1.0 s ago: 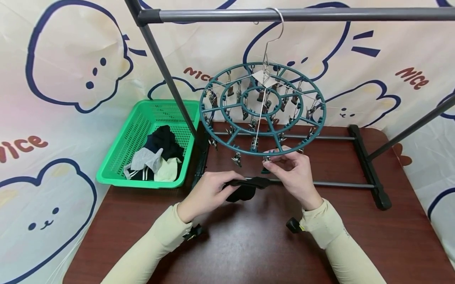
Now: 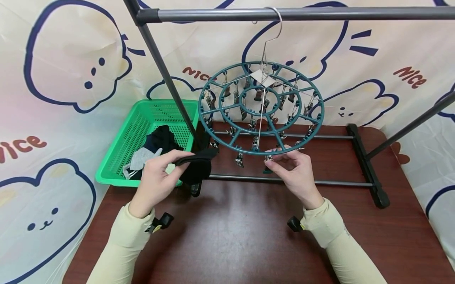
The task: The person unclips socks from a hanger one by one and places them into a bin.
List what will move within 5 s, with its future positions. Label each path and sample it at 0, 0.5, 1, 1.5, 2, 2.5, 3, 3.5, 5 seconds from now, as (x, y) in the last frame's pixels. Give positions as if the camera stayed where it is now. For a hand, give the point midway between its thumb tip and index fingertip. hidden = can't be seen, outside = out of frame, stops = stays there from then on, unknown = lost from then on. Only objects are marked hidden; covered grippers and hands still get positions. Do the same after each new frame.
black sock: (197, 166) (167, 153) (143, 144) (134, 150) (116, 127) (136, 150) (150, 159) (160, 163) (159, 169)
left hand: (187, 160) (155, 144) (128, 133) (117, 137) (100, 121) (126, 137) (143, 153) (150, 163) (158, 170)

